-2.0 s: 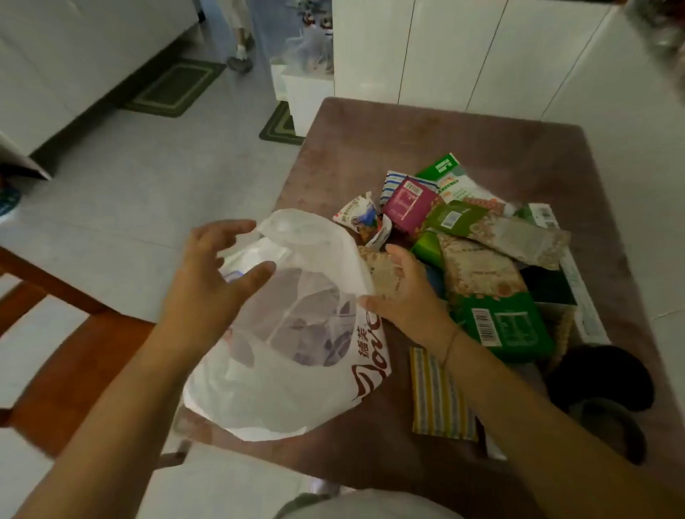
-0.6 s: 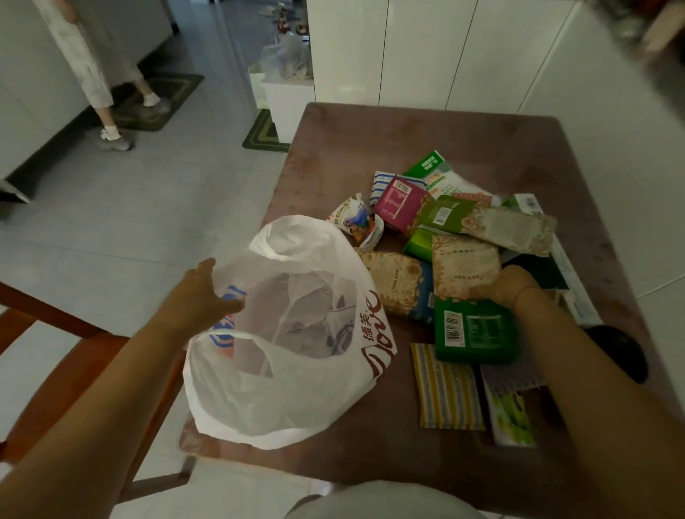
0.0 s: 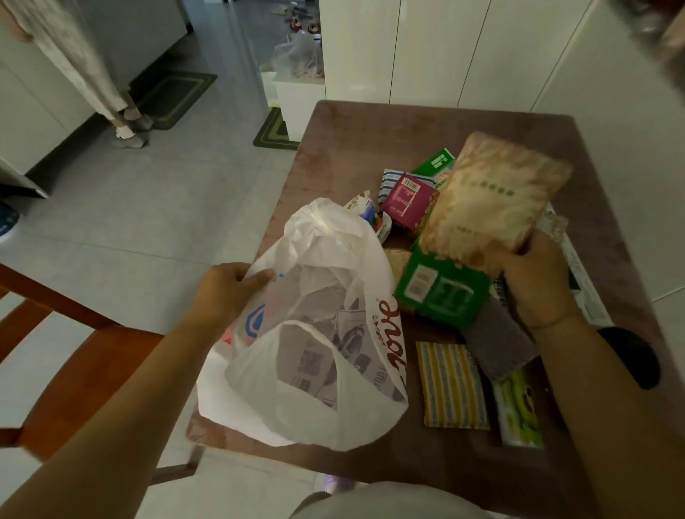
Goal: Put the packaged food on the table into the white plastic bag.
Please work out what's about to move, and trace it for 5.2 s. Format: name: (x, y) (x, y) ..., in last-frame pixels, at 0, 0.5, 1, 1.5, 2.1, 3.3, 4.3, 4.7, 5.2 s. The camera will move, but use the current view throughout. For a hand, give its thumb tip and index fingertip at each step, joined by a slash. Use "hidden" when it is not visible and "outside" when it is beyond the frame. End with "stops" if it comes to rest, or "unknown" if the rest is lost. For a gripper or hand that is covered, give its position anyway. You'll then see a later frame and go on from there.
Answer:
white plastic shopping bag: (310, 330) (306, 328) (310, 330) (310, 337) (310, 343) (301, 346) (305, 337) stops
tan and green snack bag: (479, 230) (316, 321) (329, 283) stops
tan and blue hazelnut bag: (398, 265) (398, 265) (398, 265) (415, 278) (373, 278) (304, 346) stops
purple and yellow-striped sponges: (473, 364) (473, 364) (473, 364) (473, 364) (473, 364) (464, 354) (441, 295) (352, 339) (352, 338)
left hand: (269, 269)/(264, 285) (264, 260)/(271, 280) (264, 266)/(271, 282) (268, 270)/(276, 288) (268, 261)/(276, 277) (269, 275)/(278, 286) (251, 256)/(262, 264) (258, 261)/(270, 266) (261, 260)/(269, 266)
right hand: (479, 235)/(486, 221) (323, 321)/(323, 312) (355, 299)/(349, 297) (406, 300)/(427, 253) (356, 302)/(335, 283) (461, 331)/(483, 304) (436, 268)/(459, 256) (340, 311)/(363, 275) (344, 336)/(356, 301)

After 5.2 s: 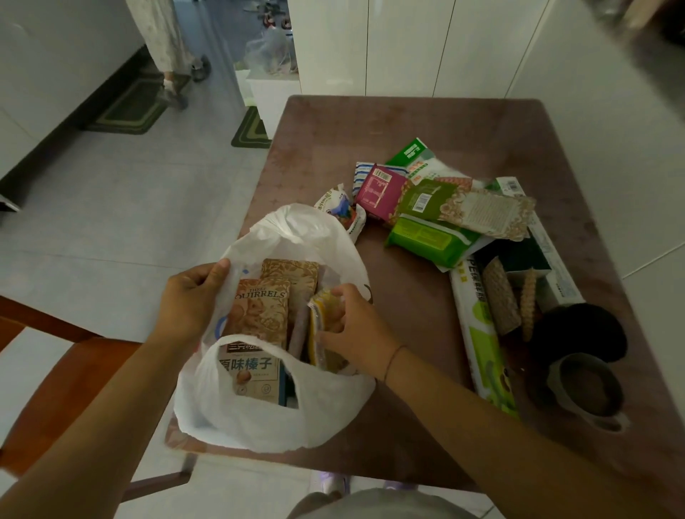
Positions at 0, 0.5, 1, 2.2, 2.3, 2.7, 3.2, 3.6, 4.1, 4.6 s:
white plastic shopping bag: (278, 334) (280, 337) (282, 337) (280, 335) (280, 336) (279, 334) (268, 355) (271, 341) stops
pair of tan woven sponges: (512, 297) (509, 278) (510, 241) (280, 291) stops
olive and beige nut pouch: (467, 209) (467, 209) (467, 209) (461, 206) (460, 207) (459, 166) (287, 321) (279, 323) (254, 304) (254, 304)
left hand: (225, 258)/(235, 264) (231, 258)/(234, 263) (227, 258)/(233, 262) (219, 251)/(226, 257) (219, 252)/(226, 258) (217, 249)/(224, 254) (217, 250)/(235, 256) (189, 252)/(202, 254) (211, 254)/(227, 260) (225, 254)/(238, 257)
right hand: (315, 330)/(327, 294) (483, 285)/(537, 260) (503, 245)/(529, 240) (457, 229)/(472, 205) (463, 221)/(470, 207) (481, 192)/(476, 204) (314, 330)/(300, 333) (299, 323)/(286, 323) (327, 281)/(327, 272) (423, 261)/(432, 211)

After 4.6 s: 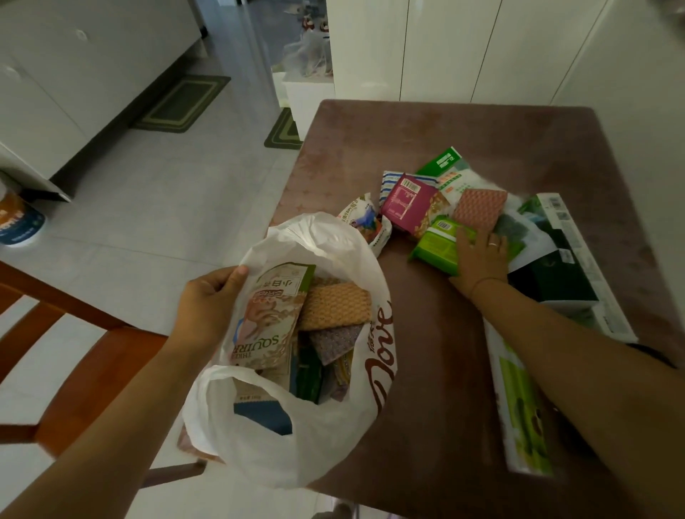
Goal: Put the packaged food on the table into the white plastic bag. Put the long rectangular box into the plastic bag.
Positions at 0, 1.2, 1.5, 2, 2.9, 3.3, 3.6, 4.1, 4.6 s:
white plastic shopping bag: (291, 353) (289, 346) (293, 346) (290, 346) (295, 368) (278, 366) (284, 360) (296, 358) (296, 359)
bright green wipes pack: (455, 248) (283, 283) (310, 289) stops
long white and green cling wrap pack: (514, 391) (514, 391) (514, 391) (511, 401) (344, 302) (360, 332) (366, 338) (348, 325) (347, 322)
left hand: (244, 267)/(257, 269) (240, 253)/(250, 252) (245, 254)/(251, 254) (250, 255)/(257, 256) (290, 365)/(317, 344) (334, 250)/(357, 206) (356, 239)/(353, 226) (373, 194)/(365, 207) (310, 303)/(296, 293)
right hand: (451, 279)/(464, 227) (288, 308)/(299, 275) (434, 305)/(448, 291) (468, 373)/(499, 340) (353, 273)/(371, 257) (350, 309)/(368, 287) (343, 318)/(363, 292) (333, 319)/(362, 290) (318, 345)/(363, 281)

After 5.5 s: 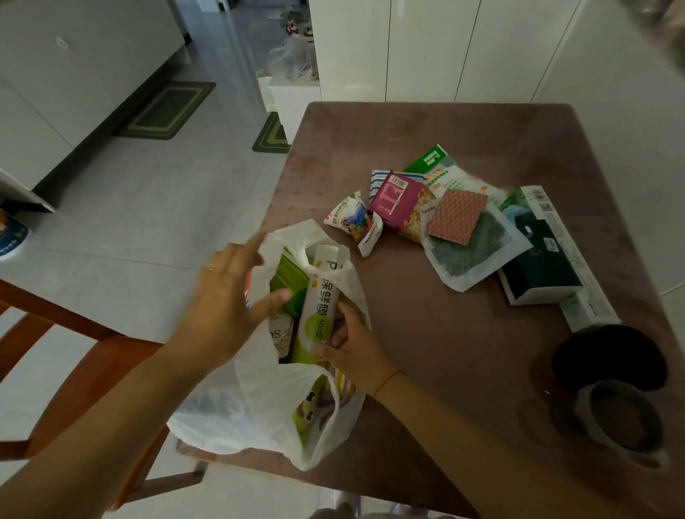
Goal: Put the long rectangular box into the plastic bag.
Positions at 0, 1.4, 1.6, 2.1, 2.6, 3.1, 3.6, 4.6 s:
white plastic shopping bag: (278, 358) (354, 316) (337, 321) (281, 323) (318, 336) (319, 296) (344, 291) (340, 299)
long white and green cling wrap pack: (315, 332) (323, 299) stops
left hand: (299, 295)/(279, 247) (245, 253)/(293, 295) (294, 257)/(260, 252) (230, 279)/(237, 278) (243, 276)/(247, 265) (216, 255)/(205, 232) (263, 264)/(260, 241) (285, 263)/(290, 276)
right hand: (312, 345)/(331, 295) (396, 205)/(388, 211) (397, 205)/(382, 205) (346, 176)/(333, 177) (364, 230)/(367, 220) (336, 153)/(332, 170) (331, 130)/(335, 136) (521, 352)/(576, 302)

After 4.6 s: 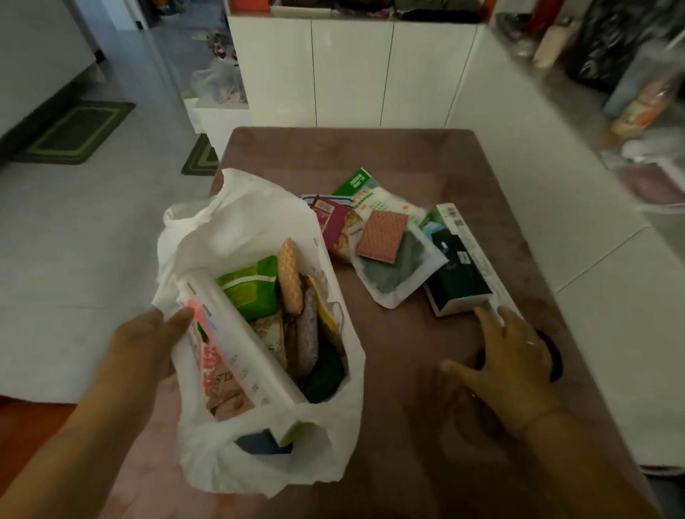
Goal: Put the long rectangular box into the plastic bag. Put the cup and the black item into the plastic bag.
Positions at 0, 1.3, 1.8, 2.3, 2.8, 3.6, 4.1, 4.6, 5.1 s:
white plastic shopping bag: (262, 337) (273, 335) (279, 327) (278, 329) (278, 337) (281, 334) (286, 322) (284, 329) (280, 337)
translucent grey cup with handle: (495, 401) (266, 285) (290, 305) stops
black trash bag roll: (544, 355) (544, 355) (544, 355) (502, 341) (259, 250) (279, 234) stops
pink woven sponge: (382, 237) (382, 237) (382, 237) (382, 237) (382, 237) (382, 237) (374, 233) (403, 228) (270, 293)
left hand: (196, 307)/(205, 320) (181, 298)/(187, 282) (190, 297)/(196, 284) (188, 300)/(189, 284) (188, 297)/(185, 283) (196, 296)/(202, 282) (206, 291)/(210, 281) (199, 291)/(203, 279) (197, 288)/(205, 272)
right hand: (443, 365)/(484, 312) (266, 314)/(260, 252) (443, 271)/(471, 250) (491, 336)/(517, 302) (263, 248)/(292, 208) (390, 238)/(417, 230) (365, 239)/(393, 199) (401, 213)/(420, 204) (268, 272)/(275, 253)

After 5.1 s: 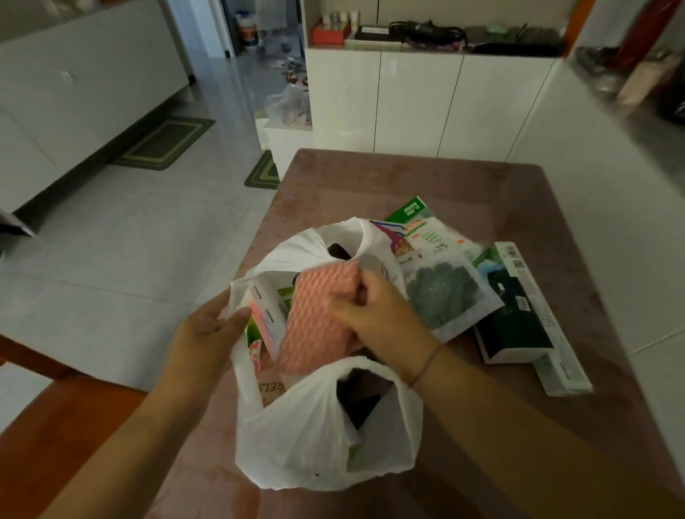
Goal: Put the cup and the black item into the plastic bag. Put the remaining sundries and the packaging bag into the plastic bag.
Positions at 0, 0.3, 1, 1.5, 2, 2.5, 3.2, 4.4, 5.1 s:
white plastic shopping bag: (323, 364) (329, 358) (327, 357) (326, 385) (311, 379) (315, 369) (314, 370) (279, 403) (306, 376)
pink woven sponge: (319, 318) (271, 367) (271, 367) hidden hidden hidden hidden hidden hidden
dark green tissue pack: (512, 319) (512, 319) (535, 327) (309, 310) (284, 361) (269, 368) (273, 379) stops
packet with green flower-shaped mat: (442, 293) (442, 293) (442, 293) (442, 293) (442, 293) (442, 293) (442, 294) (356, 326) (302, 306)
left hand: (253, 304)/(261, 289) (252, 304)/(261, 292) (257, 307)/(259, 291) (253, 301)/(259, 288) (243, 300)/(245, 282) (235, 301)/(244, 287) (239, 306)/(245, 296) stops
right hand: (321, 298)/(328, 278) (430, 273)/(442, 259) (504, 344)/(567, 318) (309, 329)/(334, 280) (280, 399)/(294, 311) (260, 420)/(261, 335) (449, 291)/(472, 282) (386, 310)/(370, 307) (320, 292)/(332, 293)

